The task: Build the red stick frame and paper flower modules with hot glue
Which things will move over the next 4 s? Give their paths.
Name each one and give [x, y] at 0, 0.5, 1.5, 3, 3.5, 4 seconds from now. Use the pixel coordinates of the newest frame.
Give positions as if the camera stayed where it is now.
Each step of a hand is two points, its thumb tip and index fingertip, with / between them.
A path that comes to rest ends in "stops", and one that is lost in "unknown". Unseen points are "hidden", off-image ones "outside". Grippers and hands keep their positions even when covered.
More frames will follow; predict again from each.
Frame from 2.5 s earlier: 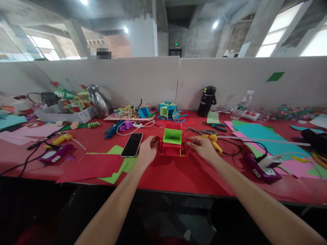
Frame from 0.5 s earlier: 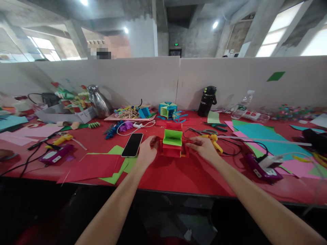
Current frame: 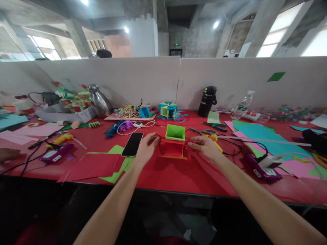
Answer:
left hand: [160, 138]/[159, 136] [160, 140]/[159, 142] [159, 140]/[159, 141] [158, 139]/[158, 142] [158, 140]/[158, 142] [162, 140]/[162, 140]

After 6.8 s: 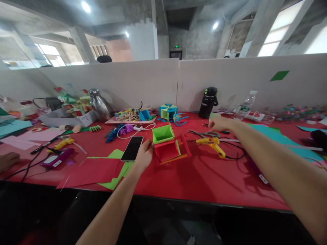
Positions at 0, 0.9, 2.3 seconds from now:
scissors with teal handles: [208, 134] [215, 126] [201, 150]
right hand: [208, 133]/[211, 131] [211, 123]/[213, 118] [197, 150]/[200, 150]

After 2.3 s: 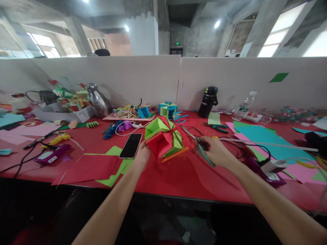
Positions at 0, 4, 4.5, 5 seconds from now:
red and green paper flower wheel on red stick frame: [163, 138] [164, 142] [170, 144] [170, 143]
scissors with teal handles: [201, 148] [207, 134] stops
left hand: [155, 147]/[158, 140] [153, 142]/[153, 142] [157, 140]/[155, 137] [155, 145]/[157, 141]
right hand: [197, 149]/[199, 149] [197, 120]/[195, 121] [190, 147]/[186, 144] [188, 145]/[185, 143]

